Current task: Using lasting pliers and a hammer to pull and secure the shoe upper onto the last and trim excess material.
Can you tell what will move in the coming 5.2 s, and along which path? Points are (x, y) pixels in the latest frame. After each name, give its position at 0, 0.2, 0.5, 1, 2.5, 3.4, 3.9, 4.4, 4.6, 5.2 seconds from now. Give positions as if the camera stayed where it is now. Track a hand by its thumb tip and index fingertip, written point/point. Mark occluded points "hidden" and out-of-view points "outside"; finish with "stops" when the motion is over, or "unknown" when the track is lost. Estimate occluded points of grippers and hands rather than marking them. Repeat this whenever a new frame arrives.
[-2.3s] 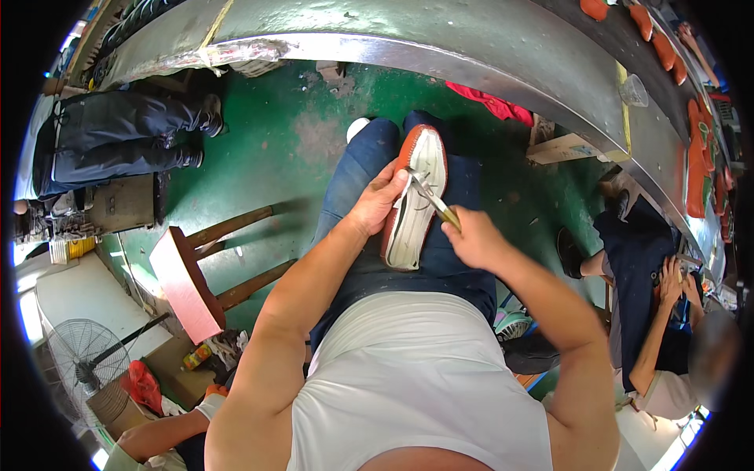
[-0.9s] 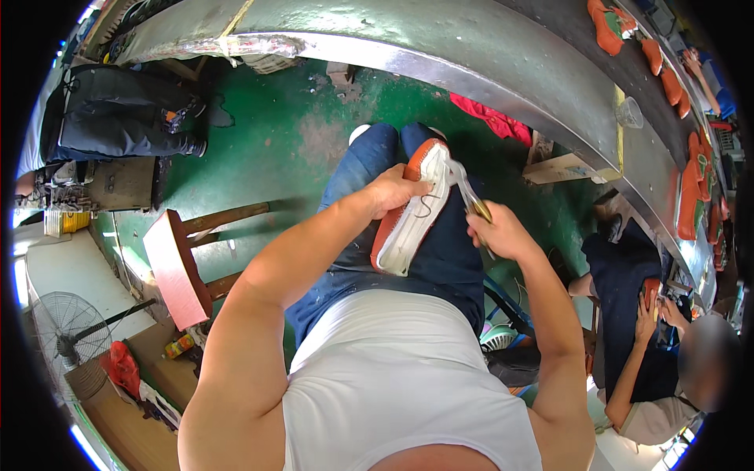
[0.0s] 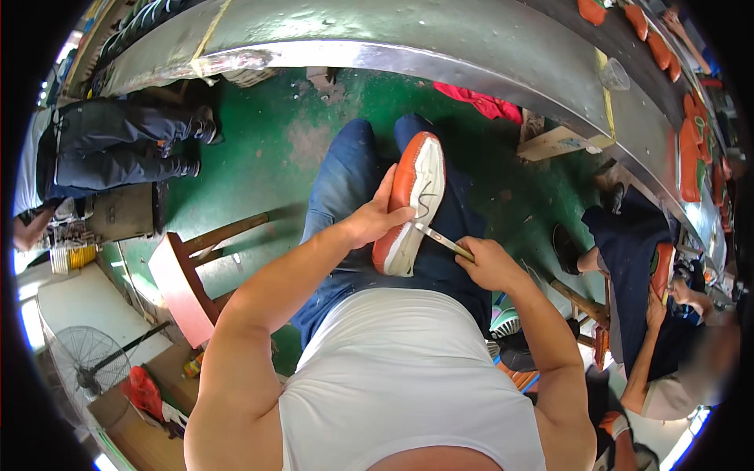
orange shoe on a green last: (410, 203) (410, 197) (420, 199) (411, 190) (423, 81) (457, 79) (580, 2) (600, 5) stops
metal lasting pliers: (444, 241) (437, 249) (454, 254) (441, 211) (433, 235) stops
left hand: (414, 209)/(398, 169) (419, 200)/(396, 163) (413, 223)/(392, 174) (406, 223)/(383, 180) (380, 62)/(438, 56) (429, 53)/(465, 61) (391, 39)/(407, 41) outside outside outside
right hand: (457, 259)/(456, 245) (460, 265)/(459, 253) (463, 274)/(459, 275) (448, 240)/(449, 244) (436, 154)/(443, 137) (479, 111)/(500, 60) outside outside outside outside

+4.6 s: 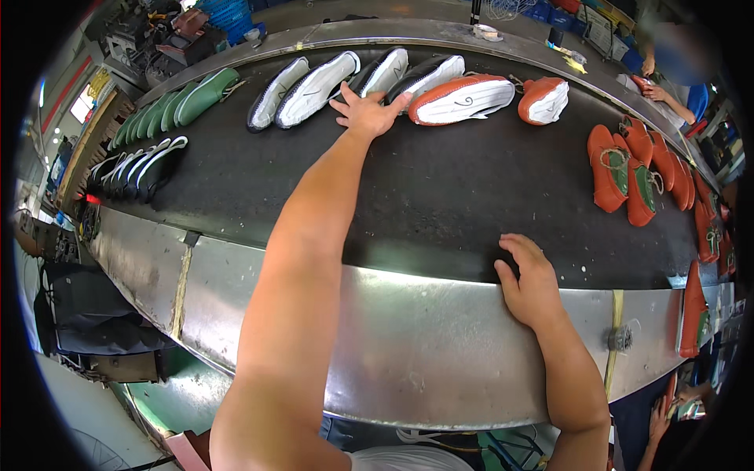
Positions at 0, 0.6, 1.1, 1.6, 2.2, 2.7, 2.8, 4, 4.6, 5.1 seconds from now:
metal lasting pliers: (434, 439) (434, 439) (434, 439) (434, 439) (434, 439) (434, 439) (434, 439) (429, 413) (424, 411) (452, 402)
black shoe with white sole marked 2: (379, 75) (325, 118) (253, 311) (250, 321) stops
black shoe with white sole marked 2: (277, 94) (277, 94) (277, 94) (285, 90) (158, 355) (363, 468) (365, 464) outside outside outside
left hand: (409, 96)/(383, 94) (329, 141)/(314, 151) (220, 398)/(219, 389) (274, 103)/(255, 109) (165, 395)/(155, 358) (368, 460)/(366, 438) (372, 456)/(371, 436) (377, 466)/(374, 439) (374, 460)/(368, 437) outside
right hand: (501, 265)/(506, 243) (489, 254)/(494, 239) (455, 266)/(462, 242) (453, 279)/(468, 252) (423, 290)/(429, 268) (396, 452)/(406, 428) (401, 448)/(409, 425) outside outside outside

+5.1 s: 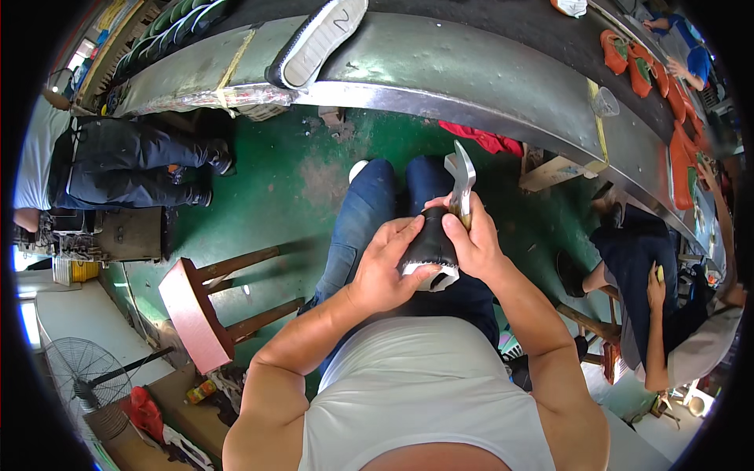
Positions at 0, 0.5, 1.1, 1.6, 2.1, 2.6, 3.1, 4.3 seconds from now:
metal lasting pliers: (463, 192) (467, 193) (482, 219) (443, 248) (454, 230) (467, 203) (441, 239) (440, 238)
black shoe with white sole marked 2: (431, 247) (428, 244) (435, 238) (435, 240) (429, 230) (428, 227) (431, 227) (419, 241)
left hand: (432, 270)/(424, 217) (419, 239)/(413, 208) (417, 260)/(416, 216) (404, 222)/(414, 218) (405, 221)/(406, 203) (422, 235)/(433, 206) (411, 250)/(397, 220) (400, 208)/(415, 207)
right hand: (445, 215)/(447, 204) (432, 246)/(455, 212) (465, 243)/(467, 238) (463, 270)/(467, 258) (463, 252)/(467, 238) (465, 225)/(467, 220) (446, 257)/(452, 252) (462, 256)/(459, 231)

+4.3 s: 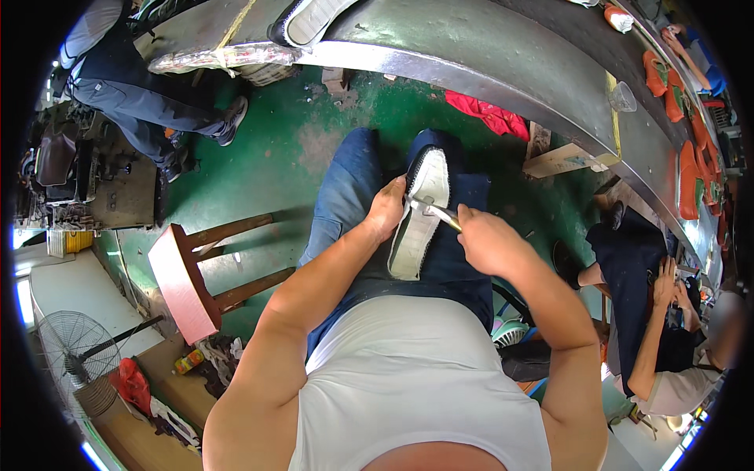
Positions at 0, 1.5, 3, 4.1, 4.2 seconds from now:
metal lasting pliers: (438, 212) (457, 186) (502, 241) (469, 210) (467, 207)
black shoe with white sole marked 2: (418, 213) (422, 208) (431, 217) (433, 207) (435, 211)
left hand: (400, 178)/(416, 178) (437, 191)/(415, 175) (433, 223)/(419, 179) stops
right hand: (462, 232)/(461, 206) (460, 205)/(469, 214) (496, 267)/(493, 268) (473, 257)/(470, 251) (470, 245)/(469, 237)

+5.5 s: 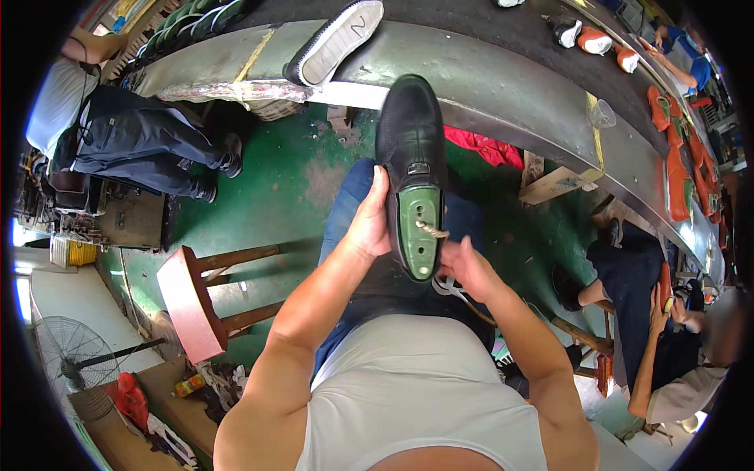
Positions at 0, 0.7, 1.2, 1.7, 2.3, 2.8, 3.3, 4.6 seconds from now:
metal lasting pliers: (459, 296) (459, 296) (459, 296) (459, 296) (459, 296) (479, 286) (437, 236) (416, 172)
black shoe with white sole marked 2: (336, 42) (336, 42) (336, 42) (336, 42) (339, 49) (371, 203) (403, 241) (402, 236)
black shoe with white sole marked 2: (411, 174) (383, 192) (400, 193) (482, 117) (559, 39) stops
left hand: (367, 166)/(426, 175) (351, 190)/(395, 192) (381, 207)/(387, 192) (382, 119)/(347, 83) (316, 95)/(301, 55) (347, 168)/(336, 130) (395, 196)/(395, 171) (390, 198)/(394, 177)
right hand: (452, 245)/(430, 249) (447, 245)/(452, 248) (424, 245)/(446, 238) (506, 156)/(489, 140) (470, 264)/(479, 247) (478, 297)/(475, 290) (438, 264)/(436, 254) (429, 181)/(429, 195)

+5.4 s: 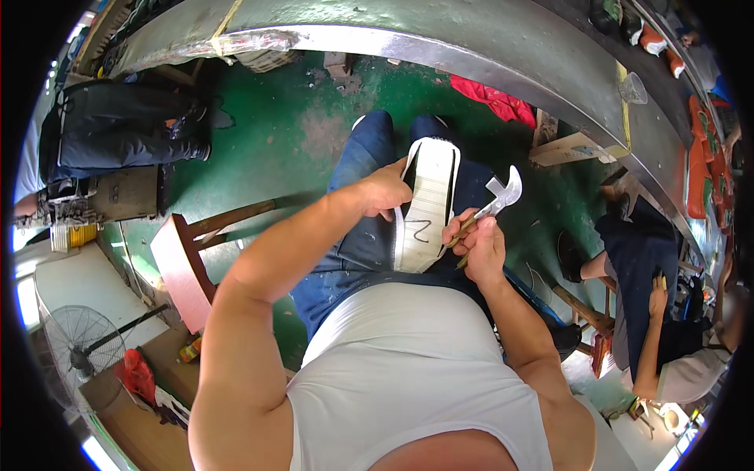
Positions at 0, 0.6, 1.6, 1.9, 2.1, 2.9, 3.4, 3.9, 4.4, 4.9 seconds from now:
metal lasting pliers: (487, 211) (448, 228) (450, 192) (462, 166) (448, 173) (491, 200) (456, 202) (434, 205) (447, 209) (489, 169)
left hand: (415, 192)/(424, 164) (402, 244)/(398, 193) (418, 204)/(419, 171) (424, 204)/(433, 171) (425, 209)/(436, 179) (446, 147)/(428, 139) (414, 206)/(407, 210) (402, 164)/(418, 159) (427, 170)/(427, 159) (442, 172)/(432, 164)
right hand: (493, 210)/(463, 214) (470, 247)/(462, 217) (465, 211)/(470, 202) (464, 197)/(472, 191) (455, 191)/(467, 188) (482, 228)/(481, 217) (468, 229)/(470, 227) (436, 228)/(442, 222) (441, 230)/(435, 237) (488, 187)/(478, 201)

